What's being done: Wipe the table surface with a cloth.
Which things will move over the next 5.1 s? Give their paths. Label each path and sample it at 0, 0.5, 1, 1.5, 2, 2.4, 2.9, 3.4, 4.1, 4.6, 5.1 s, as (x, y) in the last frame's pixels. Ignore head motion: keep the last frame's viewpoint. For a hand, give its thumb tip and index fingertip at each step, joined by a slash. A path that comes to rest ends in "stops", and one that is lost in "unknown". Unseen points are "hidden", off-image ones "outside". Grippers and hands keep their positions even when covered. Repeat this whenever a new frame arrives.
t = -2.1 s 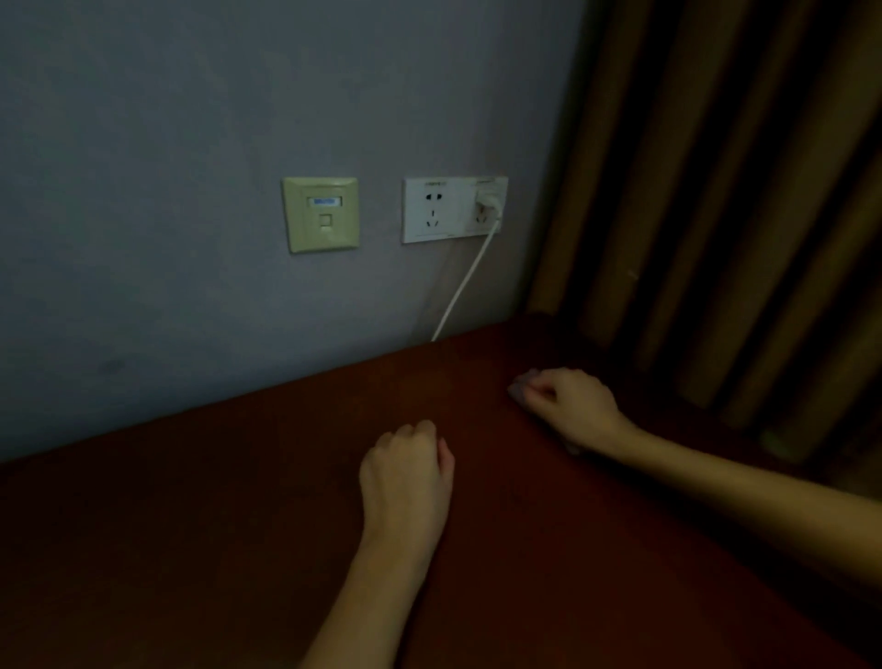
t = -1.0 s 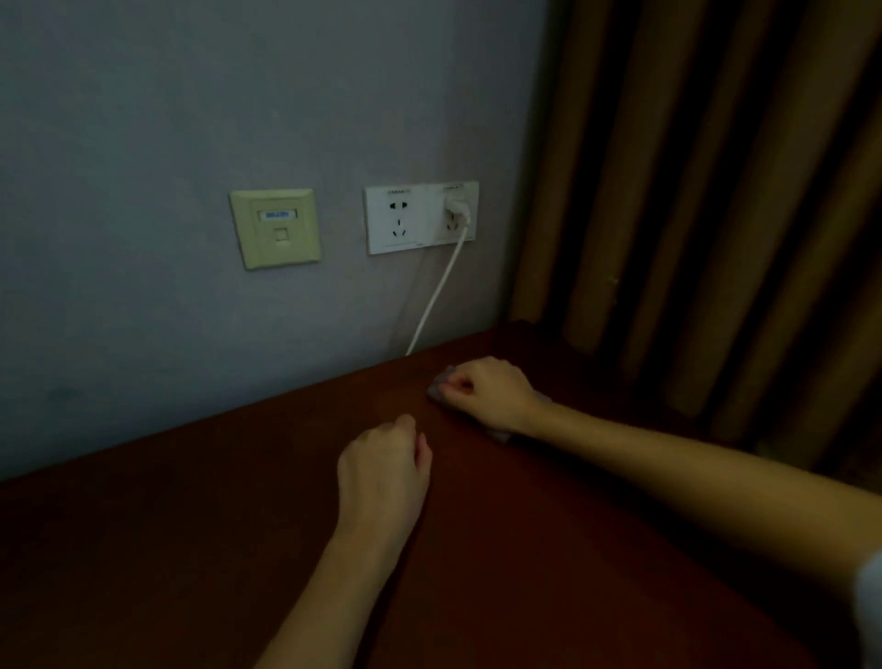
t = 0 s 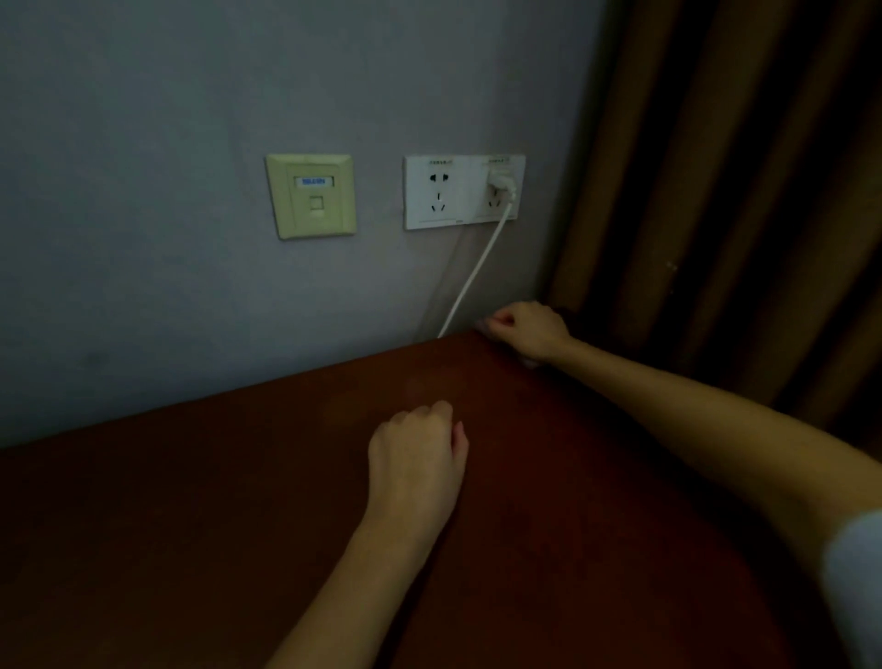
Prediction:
grey-purple cloth: (493, 334) (574, 326) (468, 352) (577, 327) (498, 379) (575, 335) (551, 409) (573, 345) (519, 402) (672, 392) (572, 437)
left hand: (462, 407)/(451, 430) (461, 409)/(452, 431) (461, 404)/(454, 424) (459, 406)/(450, 430) (462, 404)/(454, 422) (460, 405)/(450, 431) (459, 409)/(452, 431) (459, 409)/(449, 434) (461, 407)/(449, 429) (459, 411)/(446, 435) (572, 509)/(557, 541)
right hand: (485, 319)/(508, 343) (563, 305)/(567, 330) (467, 344)/(491, 367) (565, 307)/(565, 325) (493, 375)/(511, 399) (565, 318)/(564, 341) (545, 407)/(559, 435) (563, 328)/(559, 340) (517, 396)/(541, 430) (670, 378)/(664, 404) (564, 430)/(590, 467)

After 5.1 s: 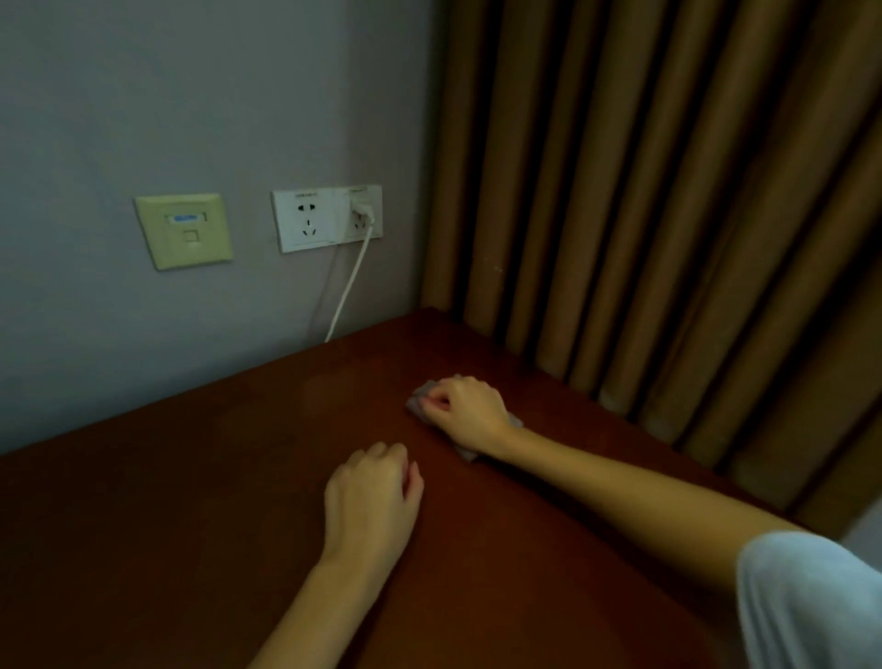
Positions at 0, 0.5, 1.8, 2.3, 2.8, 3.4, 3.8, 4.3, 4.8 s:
grey-purple cloth: (426, 404) (567, 405) (506, 482) (636, 439) (532, 476) (715, 541) (576, 500) (759, 541) outside
left hand: (417, 450)/(406, 472) (447, 471)/(440, 499) (443, 476)/(434, 505) (444, 475)/(436, 507) (499, 509)/(489, 540) (499, 508)/(493, 541) (499, 507)/(491, 544) (497, 509)/(491, 546) (488, 542)/(475, 587)
right hand: (421, 400)/(440, 423) (564, 397)/(555, 408) (500, 482)/(527, 515) (638, 432)/(633, 449) (530, 470)/(562, 503) (709, 535)/(741, 582) (572, 498)/(603, 533) (755, 535)/(762, 567) outside

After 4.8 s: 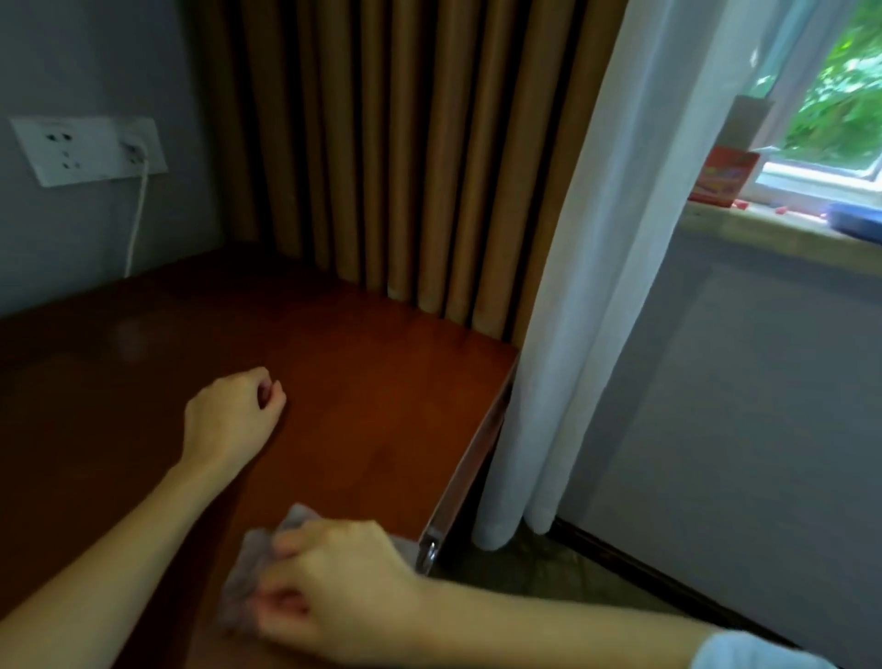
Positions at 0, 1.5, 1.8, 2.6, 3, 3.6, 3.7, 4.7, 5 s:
grey-purple cloth: (269, 559) (416, 343) (247, 527) (326, 528) (450, 348) (503, 347) (503, 354) (309, 327) outside
left hand: (277, 381)/(267, 408) (218, 433)/(202, 465) (208, 436)/(188, 468) (213, 438)/(203, 468) (214, 441)/(202, 471) (220, 436)/(204, 469) (220, 434)/(204, 467) outside outside
right hand: (259, 601)/(265, 601) (403, 330)/(406, 346) (231, 544)/(253, 561) (326, 543)/(360, 557) (448, 339)/(458, 358) (509, 327)/(508, 350) (511, 332)/(508, 353) (278, 319)/(302, 324) outside

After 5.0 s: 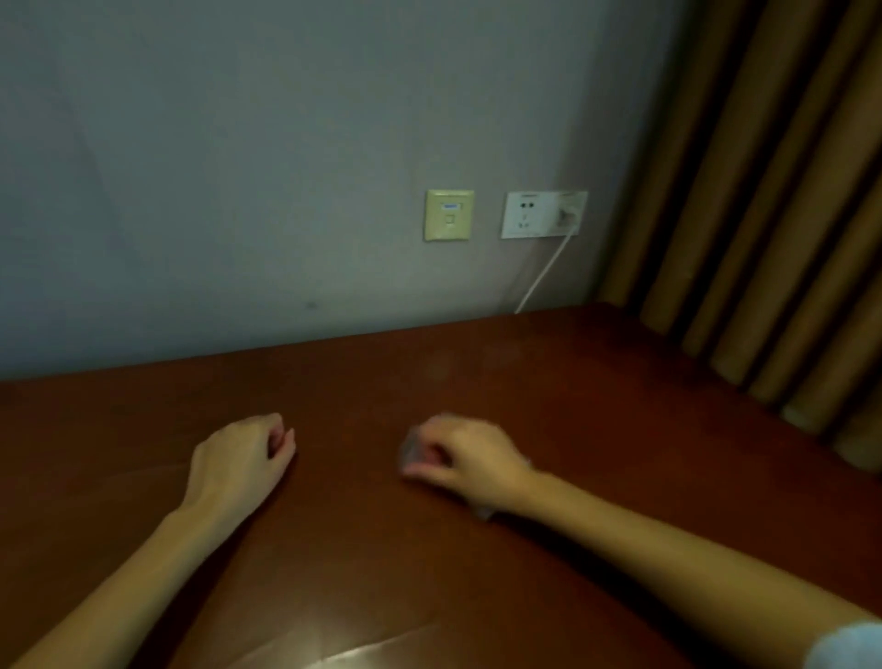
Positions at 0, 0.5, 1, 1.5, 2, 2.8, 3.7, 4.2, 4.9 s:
grey-purple cloth: (419, 452) (481, 347) (206, 602) (781, 592) outside outside outside hidden hidden
left hand: (289, 427)/(273, 452) (267, 423)/(252, 443) (185, 531)/(161, 560) (201, 651)/outside outside unknown
right hand: (408, 468)/(429, 463) (462, 323)/(483, 333) (179, 642)/(237, 615) (734, 516)/(771, 559) outside outside outside unknown

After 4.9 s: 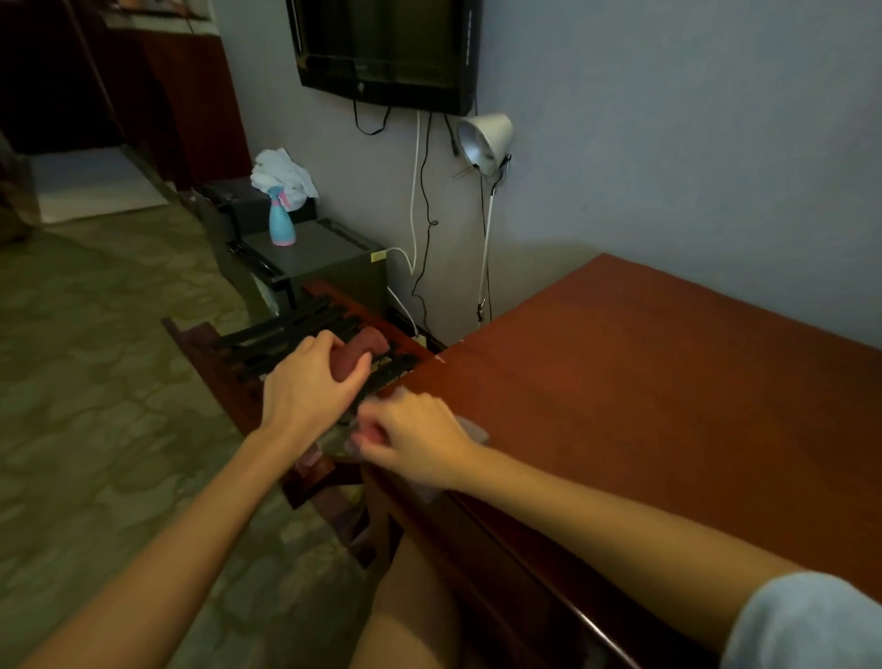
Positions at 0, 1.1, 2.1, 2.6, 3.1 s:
grey-purple cloth: (379, 435) (684, 404) (476, 421) (446, 442) (452, 442)
dark red cloth: (354, 353) (434, 370) (454, 381) hidden hidden
left hand: (367, 355)/(343, 352) (444, 377)/(408, 358) (442, 383)/(456, 350) (449, 394)/(457, 355) (448, 384)/(453, 343)
right hand: (357, 438)/(376, 439) (666, 372)/(680, 383) (512, 428)/(484, 425) (488, 444)/(451, 445) (478, 430)/(446, 428)

